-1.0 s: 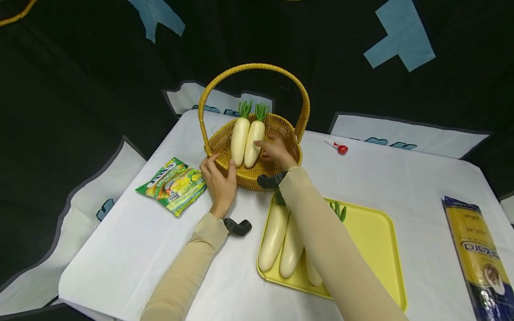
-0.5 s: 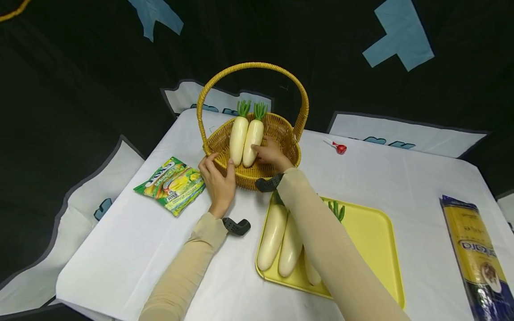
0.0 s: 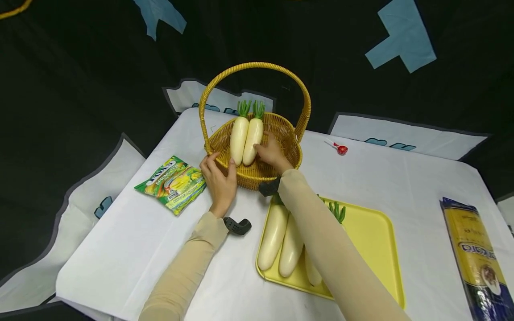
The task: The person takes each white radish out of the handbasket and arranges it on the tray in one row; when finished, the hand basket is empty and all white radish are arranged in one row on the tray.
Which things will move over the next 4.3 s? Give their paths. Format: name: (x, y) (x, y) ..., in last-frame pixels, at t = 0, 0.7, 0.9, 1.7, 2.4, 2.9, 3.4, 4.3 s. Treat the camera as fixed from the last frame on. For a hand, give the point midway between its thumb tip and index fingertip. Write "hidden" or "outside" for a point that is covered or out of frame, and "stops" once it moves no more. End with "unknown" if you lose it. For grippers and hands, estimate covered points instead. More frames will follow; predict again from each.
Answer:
white radish with green leaves: (253, 140) (253, 140) (253, 140) (270, 134) (354, 200) (371, 251) (361, 258) (366, 259)
right hand: (253, 138) (251, 138) (252, 138) (271, 134) (353, 198) (370, 244) (361, 249) (356, 217)

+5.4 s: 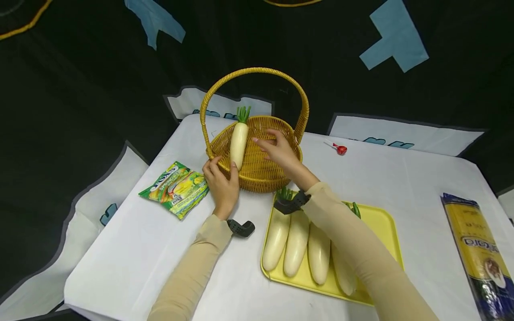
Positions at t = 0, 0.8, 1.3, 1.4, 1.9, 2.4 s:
right hand: (255, 134) (248, 135) (247, 138) (248, 138) (233, 142) (234, 142)

